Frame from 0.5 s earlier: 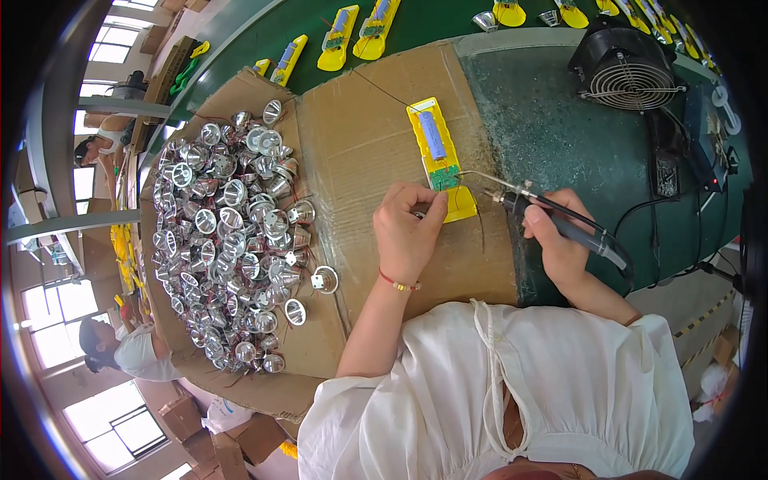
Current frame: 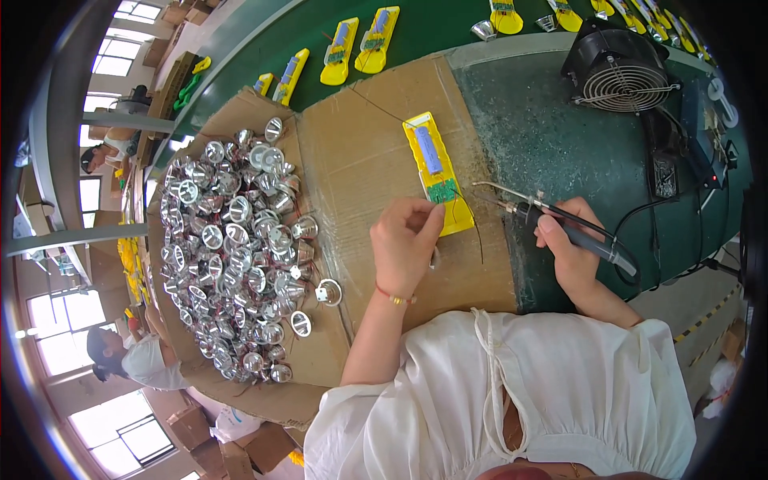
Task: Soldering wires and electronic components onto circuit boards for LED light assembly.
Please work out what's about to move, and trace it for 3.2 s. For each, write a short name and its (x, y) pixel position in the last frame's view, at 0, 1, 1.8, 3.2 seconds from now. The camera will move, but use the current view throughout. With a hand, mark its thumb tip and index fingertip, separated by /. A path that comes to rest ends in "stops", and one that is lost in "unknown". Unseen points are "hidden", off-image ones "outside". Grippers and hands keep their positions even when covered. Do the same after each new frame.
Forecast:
soldering iron with solder feed tube: (571, 234) (587, 221) hidden (554, 233)
yellow lamp housing with battery and circuit board: (377, 40) (405, 106) (436, 171) (436, 171)
left hand: (438, 211)/(430, 212) (419, 146)/(406, 159) (298, 208)/(297, 212) (431, 206)/(426, 210)
right hand: (543, 217)/(549, 216) (559, 202)/(564, 204) unknown

